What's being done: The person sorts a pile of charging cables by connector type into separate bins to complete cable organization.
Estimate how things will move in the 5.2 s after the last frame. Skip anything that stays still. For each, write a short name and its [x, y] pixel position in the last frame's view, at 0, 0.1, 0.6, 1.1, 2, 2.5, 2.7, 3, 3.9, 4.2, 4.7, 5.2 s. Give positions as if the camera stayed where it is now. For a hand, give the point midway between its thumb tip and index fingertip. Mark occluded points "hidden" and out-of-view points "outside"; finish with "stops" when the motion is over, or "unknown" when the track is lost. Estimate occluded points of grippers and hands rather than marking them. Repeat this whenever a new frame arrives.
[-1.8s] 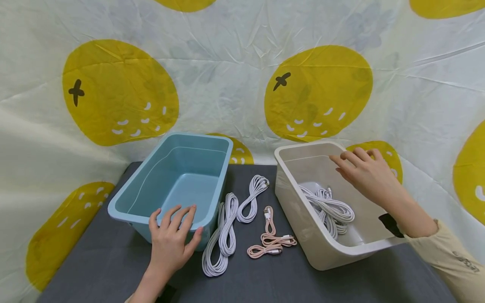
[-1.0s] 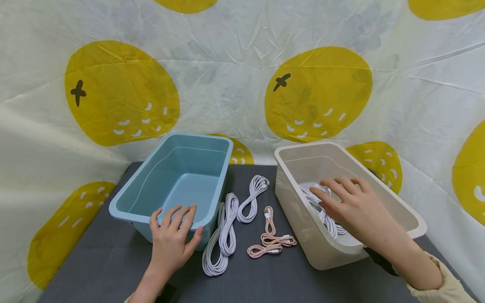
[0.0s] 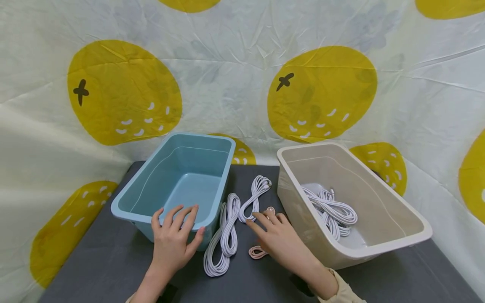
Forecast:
long coiled white cable: [230, 224] [230, 224] [230, 224] [230, 224] [230, 225] [230, 227] [233, 230] [238, 234] [265, 236] [276, 238] [291, 212] [313, 187]
right hand: [256, 231] [251, 232] [235, 242] [232, 244] [231, 243] [231, 248] [234, 252] [239, 254] [266, 260] [276, 263] [292, 241] [311, 215]

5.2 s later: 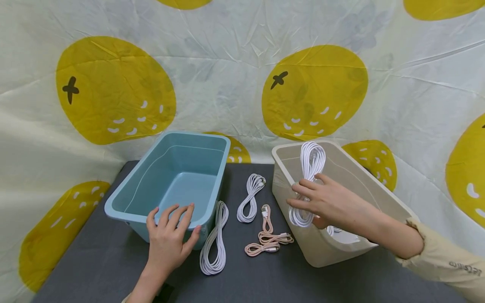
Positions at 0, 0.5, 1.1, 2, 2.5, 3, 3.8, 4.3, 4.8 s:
long coiled white cable: [308, 183] [327, 166] [328, 174] [314, 195] stops
right hand: [306, 212] [325, 195] [336, 189] [326, 187] [310, 195] [287, 202] [237, 229] [224, 252] [217, 260]

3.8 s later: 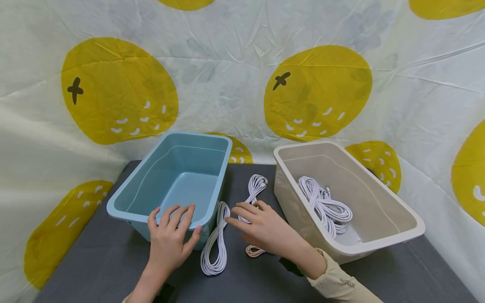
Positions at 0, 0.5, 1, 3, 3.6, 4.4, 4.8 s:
long coiled white cable: [217, 239] [217, 239] [217, 239] [227, 241] [231, 239] [238, 230] [247, 227]
right hand: [238, 230] [224, 252] [218, 260] [226, 262] [232, 256] [239, 247] [246, 247]

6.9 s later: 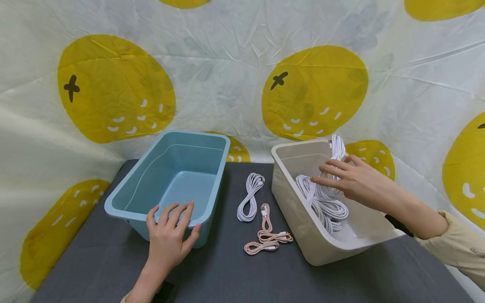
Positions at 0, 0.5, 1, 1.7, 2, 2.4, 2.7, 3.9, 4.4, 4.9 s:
long coiled white cable: [333, 168] [326, 180] [322, 199] stops
right hand: [334, 186] [332, 180] [335, 178] [334, 186] [330, 183] [309, 185] [294, 187] [250, 213] stops

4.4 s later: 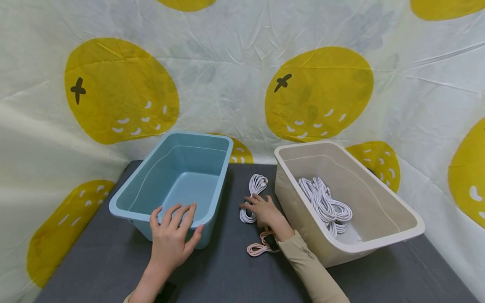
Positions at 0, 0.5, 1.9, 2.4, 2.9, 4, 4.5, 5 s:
figure-eight white cable bundle: [253, 198] [253, 198] [250, 206] [251, 201] [260, 194] [340, 185] [347, 169] [342, 165]
right hand: [256, 213] [252, 212] [245, 224] [248, 222] [255, 219] [331, 215] [343, 200] [344, 195]

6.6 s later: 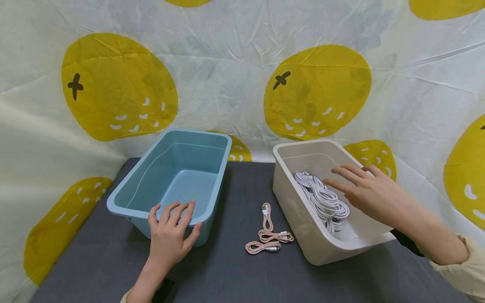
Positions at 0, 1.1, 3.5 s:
right hand: [338, 187] [318, 208] [261, 250]

